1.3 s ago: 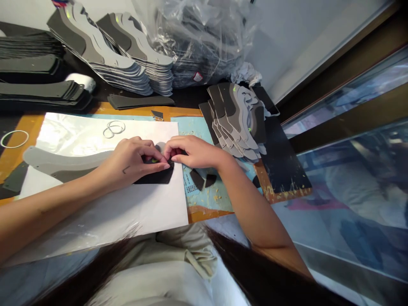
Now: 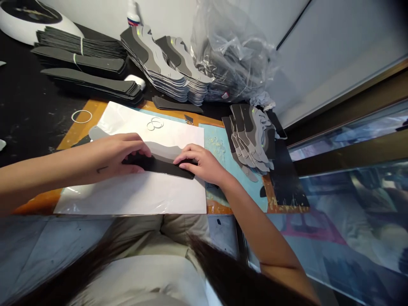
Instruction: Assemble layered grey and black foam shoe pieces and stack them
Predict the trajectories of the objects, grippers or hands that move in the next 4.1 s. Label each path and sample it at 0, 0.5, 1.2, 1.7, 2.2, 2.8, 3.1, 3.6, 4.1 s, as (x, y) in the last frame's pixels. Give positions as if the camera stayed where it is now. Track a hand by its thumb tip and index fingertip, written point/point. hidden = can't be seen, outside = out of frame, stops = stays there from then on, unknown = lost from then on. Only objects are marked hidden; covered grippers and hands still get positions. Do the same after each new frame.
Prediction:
right hand: (181, 164)/(174, 165) (175, 166)/(173, 164) (173, 167)/(180, 170) (173, 167)/(178, 171) (174, 170)/(165, 168) (163, 169)/(151, 169) (164, 170)/(148, 169) (164, 170)/(147, 171) (165, 171)/(143, 172)

